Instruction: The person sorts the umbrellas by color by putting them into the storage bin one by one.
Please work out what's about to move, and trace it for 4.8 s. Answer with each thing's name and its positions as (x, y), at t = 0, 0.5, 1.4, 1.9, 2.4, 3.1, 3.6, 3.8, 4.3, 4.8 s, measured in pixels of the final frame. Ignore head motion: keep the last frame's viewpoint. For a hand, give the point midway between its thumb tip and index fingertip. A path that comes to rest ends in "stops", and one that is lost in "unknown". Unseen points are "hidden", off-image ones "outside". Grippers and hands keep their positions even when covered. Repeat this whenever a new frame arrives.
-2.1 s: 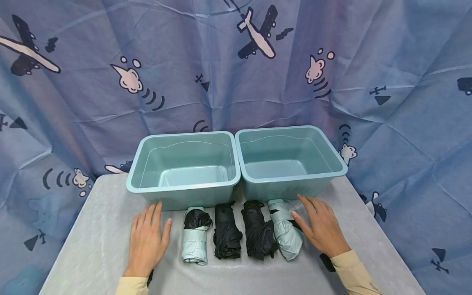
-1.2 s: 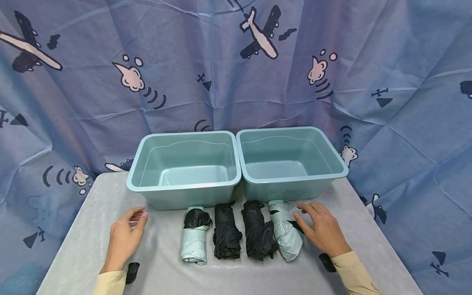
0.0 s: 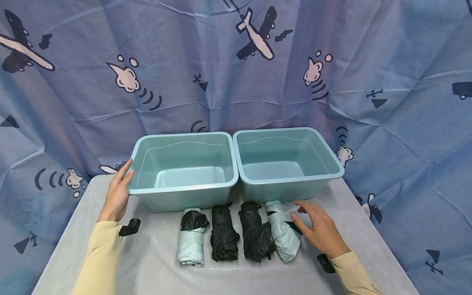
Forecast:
light blue folded umbrella: (283, 232) (283, 232) (283, 232) (280, 232) (280, 231) (289, 231) (287, 221) (283, 217) (256, 195) (224, 174)
right hand: (301, 208) (299, 208) (287, 224) (280, 225) (279, 226) (291, 223) (294, 215) (291, 209) (262, 189) (228, 167)

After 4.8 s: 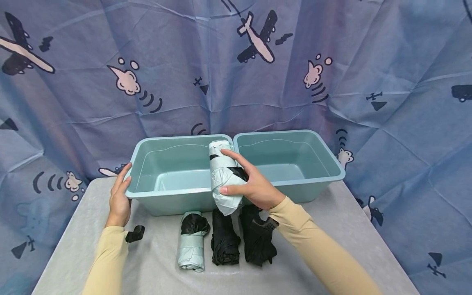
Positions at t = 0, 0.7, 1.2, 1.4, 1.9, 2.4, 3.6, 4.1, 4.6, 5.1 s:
light blue folded umbrella: (226, 177) (190, 154) (170, 151) (166, 152) (163, 153) (164, 155) (156, 170) (156, 174) (154, 177) (158, 181)
right hand: (229, 169) (191, 147) (169, 145) (165, 146) (162, 149) (163, 151) (155, 168) (155, 173) stops

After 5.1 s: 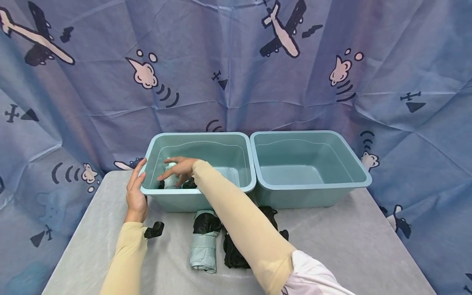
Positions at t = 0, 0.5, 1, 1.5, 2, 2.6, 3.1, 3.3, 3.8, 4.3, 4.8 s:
black folded umbrella: (271, 216) (271, 216) (271, 216) (271, 216) (271, 216) (271, 216) (271, 216) (271, 216) (271, 216) (271, 216) (270, 240)
right hand: (170, 169) (176, 162) (171, 158) (188, 169) (215, 192) (251, 216) (282, 219) (286, 222) (278, 231) (269, 233) (268, 237)

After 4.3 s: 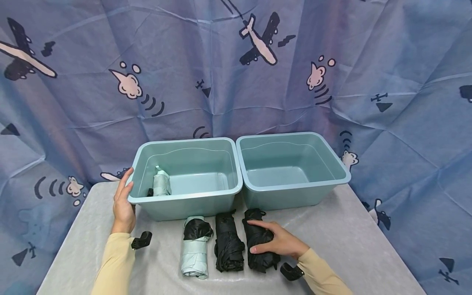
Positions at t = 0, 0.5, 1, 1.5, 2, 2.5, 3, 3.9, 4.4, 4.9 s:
black folded umbrella: (260, 240) (258, 240) (261, 236) (268, 237) (278, 226) (280, 186) (274, 156) (258, 162) (256, 166) (254, 169)
right hand: (257, 234) (256, 238) (263, 232) (273, 230) (280, 218) (280, 181) (274, 150) (257, 160) (255, 166) (254, 171)

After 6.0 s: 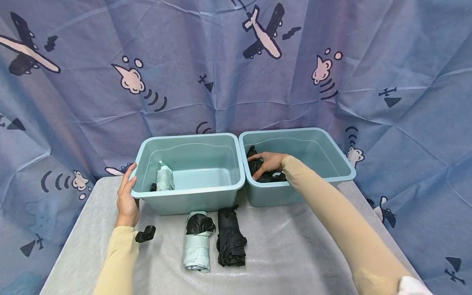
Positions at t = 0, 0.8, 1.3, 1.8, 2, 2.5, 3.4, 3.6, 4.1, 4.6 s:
right hand: (257, 170) (259, 171) (260, 169) (259, 165) (260, 161) (267, 152) (265, 194) (258, 210) (245, 226) (236, 229)

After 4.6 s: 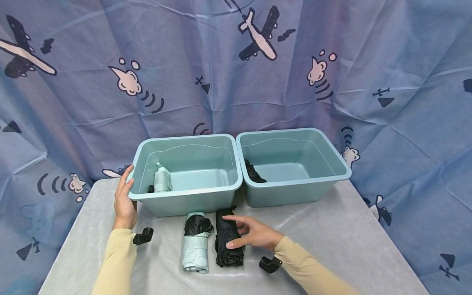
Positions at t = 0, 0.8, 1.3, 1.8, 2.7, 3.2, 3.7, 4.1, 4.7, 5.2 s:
black folded umbrella: (229, 238) (225, 237) (228, 236) (236, 237) (259, 219) (274, 177) (278, 155) (276, 149) (273, 155) (269, 160)
right hand: (234, 229) (224, 233) (228, 230) (237, 228) (260, 208) (276, 169) (279, 147) (276, 142) (270, 151) (266, 157)

